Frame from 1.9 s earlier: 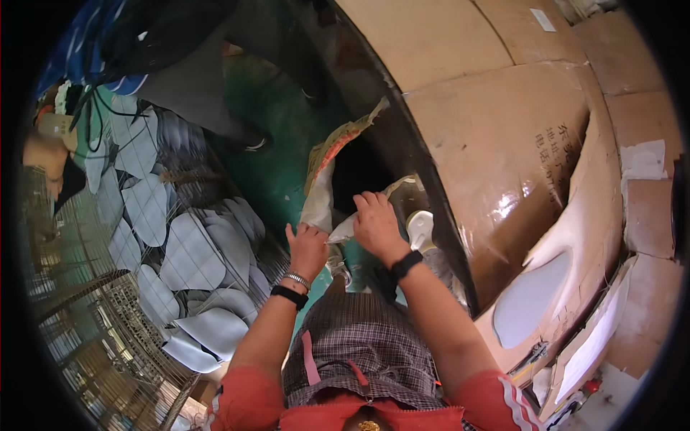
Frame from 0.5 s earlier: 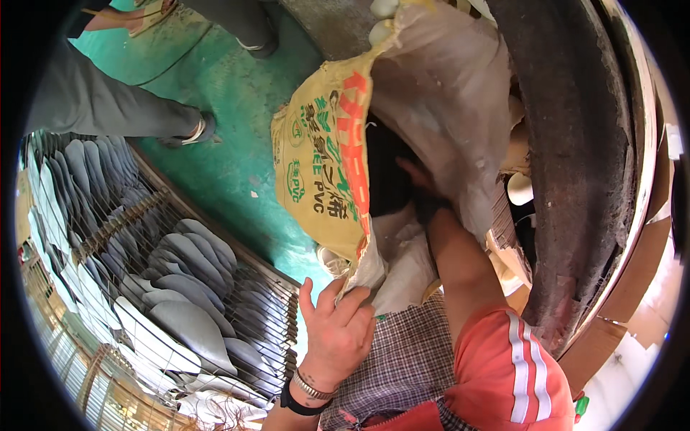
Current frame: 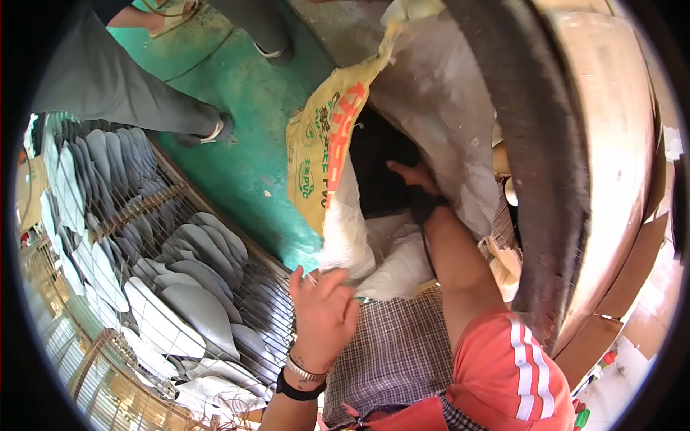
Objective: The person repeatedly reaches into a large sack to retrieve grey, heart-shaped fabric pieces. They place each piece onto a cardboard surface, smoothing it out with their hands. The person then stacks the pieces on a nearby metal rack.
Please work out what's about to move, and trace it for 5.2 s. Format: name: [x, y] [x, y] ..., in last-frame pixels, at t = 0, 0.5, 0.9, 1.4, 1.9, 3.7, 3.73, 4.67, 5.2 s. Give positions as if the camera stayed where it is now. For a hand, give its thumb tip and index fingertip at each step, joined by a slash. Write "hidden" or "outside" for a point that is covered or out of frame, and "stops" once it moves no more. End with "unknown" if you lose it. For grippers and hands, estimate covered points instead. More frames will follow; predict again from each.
yellow and white woven sack: [383, 167] [492, 203] stops
stack of grey fabric pieces: [383, 167] [360, 173] [351, 207] [332, 371] hidden [594, 158] stops
left hand: [353, 305]/[353, 295] [371, 183]/[319, 161] [357, 218]/[328, 208] [341, 428]/[309, 393] unknown
right hand: [389, 162]/[396, 154] [328, 216]/[345, 192] [342, 260]/[353, 224] [396, 423]/[402, 370] unknown

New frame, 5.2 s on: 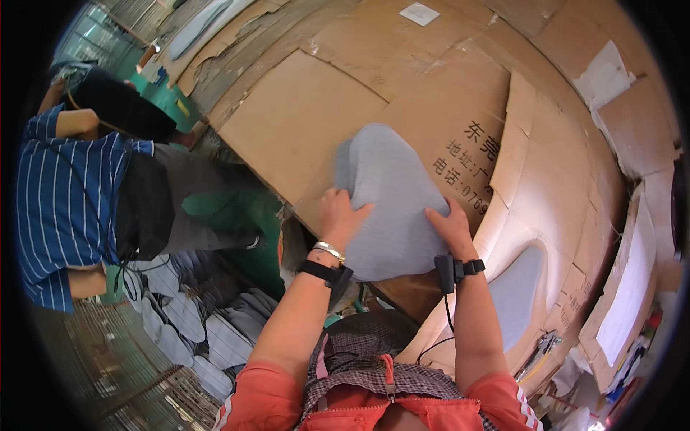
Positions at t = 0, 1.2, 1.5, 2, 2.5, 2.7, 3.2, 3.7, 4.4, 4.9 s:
stack of grey fabric pieces: [390, 208] [384, 214] [377, 215] [374, 218] [387, 210] [387, 212] [372, 210] [375, 211] [377, 209] [372, 205]
left hand: [367, 207]/[345, 197] [359, 222]/[334, 211] [349, 227]/[336, 216] [347, 226]/[332, 221] [369, 198]/[348, 180] [360, 192]/[339, 179] [321, 224]/[314, 226] [328, 235]/[334, 233] [334, 241]/[334, 233] [334, 246]/[330, 234]
right hand: [429, 211]/[444, 199] [422, 207]/[438, 193] [413, 215]/[429, 193] [405, 213]/[422, 202] [405, 200]/[426, 195] [410, 201]/[432, 196] [405, 191]/[420, 183] [414, 206]/[418, 192] [417, 222]/[423, 211] [413, 216]/[426, 203]

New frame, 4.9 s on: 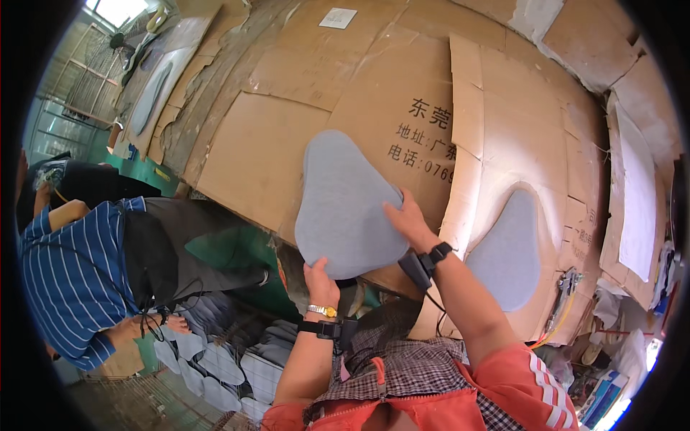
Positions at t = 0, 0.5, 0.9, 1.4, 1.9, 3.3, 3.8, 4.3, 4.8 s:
stack of grey fabric pieces: [346, 209] [347, 209] [341, 209] [338, 210] [219, 108] hidden hidden hidden hidden
left hand: [324, 256]/[318, 247] [325, 258]/[319, 249] [318, 253]/[315, 250] [309, 237]/[308, 232] [179, 141]/[181, 138] [289, 303]/[280, 294] [282, 306]/[271, 300] [278, 311]/[265, 304] [275, 304]/[265, 298]
right hand: [385, 206]/[397, 190] [391, 196]/[397, 190] [377, 192]/[395, 189] [368, 202]/[374, 189] [261, 97]/[273, 94] [336, 286]/[337, 285] [327, 279]/[324, 278] [328, 244]/[321, 237] [312, 269]/[306, 263]

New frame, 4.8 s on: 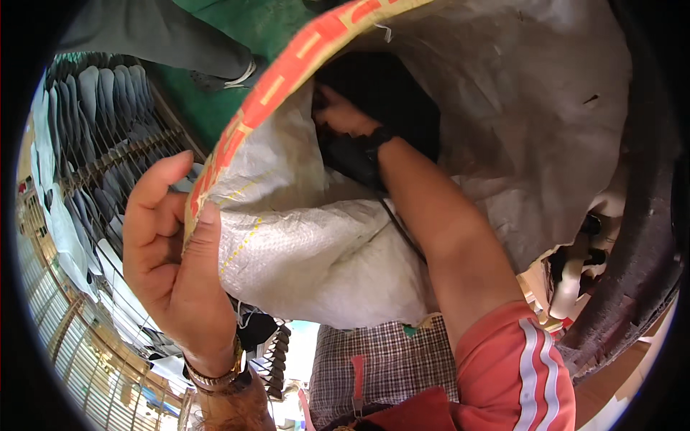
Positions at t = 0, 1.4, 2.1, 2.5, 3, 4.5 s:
yellow and white woven sack: [383, 162] [345, 192] [363, 212] [378, 211] [432, 221] [432, 221]
stack of grey fabric pieces with yellow marking: [383, 108] [405, 171] [395, 140] [396, 136] [444, 281] hidden
left hand: [209, 204]/[178, 152] [235, 245]/[212, 200] [244, 232]/[228, 200] [248, 228]/[230, 195] [303, 347]/[318, 319] unknown
right hand: [323, 112]/[318, 94] [347, 164]/[358, 123] [363, 151]/[377, 125] [366, 147]/[377, 129] [493, 297]/[467, 252] unknown

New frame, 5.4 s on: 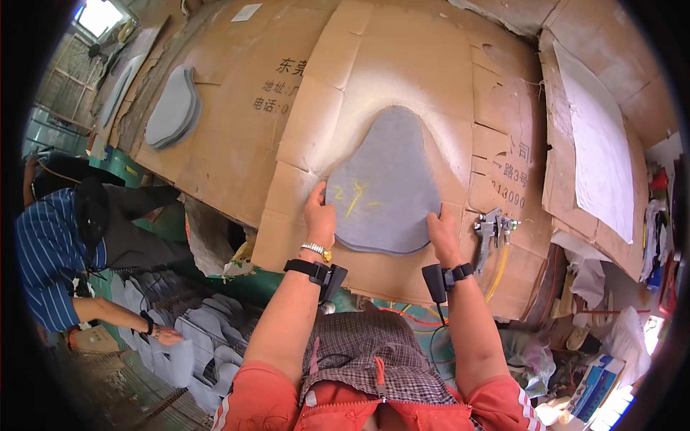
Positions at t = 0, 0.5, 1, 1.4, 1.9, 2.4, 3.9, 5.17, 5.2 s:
stack of grey fabric pieces: hidden hidden hidden hidden hidden [212, 237] [239, 226] [169, 209] [174, 192]
left hand: [332, 204]/[326, 185] [367, 243]/[366, 219] [366, 243]/[367, 219] [358, 225]/[355, 200] [365, 218]/[355, 195] [214, 269]/[207, 267] [200, 275]/[188, 271] [147, 245]/[155, 231] [143, 236]/[153, 216]
right hand: [432, 215]/[434, 205] [359, 252]/[345, 229] [422, 124]/[426, 108] [446, 200]/[447, 178] [409, 222]/[400, 194] [224, 258]/[219, 253] [241, 241]/[246, 230] [172, 286]/[160, 264] [170, 283]/[156, 259]

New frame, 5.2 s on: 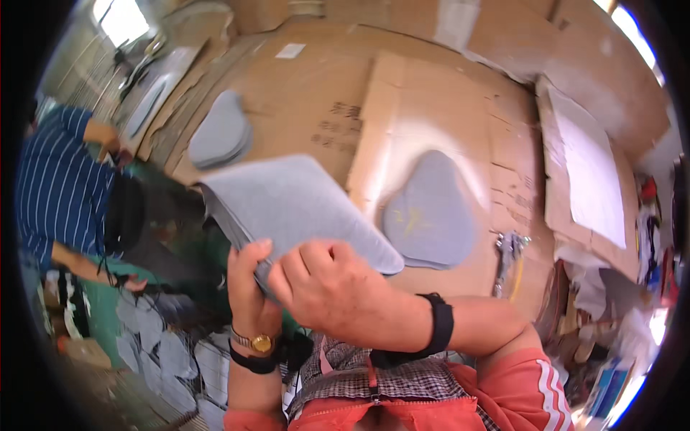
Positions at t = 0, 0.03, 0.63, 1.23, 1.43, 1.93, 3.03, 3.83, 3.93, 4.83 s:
stack of grey fabric pieces: [293, 215] [316, 200] [434, 227] [428, 226] [430, 225] [430, 226] [529, 182] [435, 225] [433, 224] [426, 221]
left hand: [267, 248]/[268, 235] [283, 235]/[284, 219] [405, 239]/[400, 225] [412, 241]/[375, 221] [410, 247]/[377, 227] [409, 244]/[384, 234] [509, 202]/[496, 172] [419, 225]/[394, 212] [418, 223]/[392, 214] [396, 228]/[380, 224]
right hand: [305, 285]/[298, 264] [322, 278]/[317, 254] [417, 265]/[425, 245] [450, 208]/[456, 199] [448, 204]/[453, 203] [449, 213]/[455, 205] [546, 202]/[540, 188] [467, 213]/[474, 208] [466, 211]/[472, 208] [443, 202]/[448, 203]

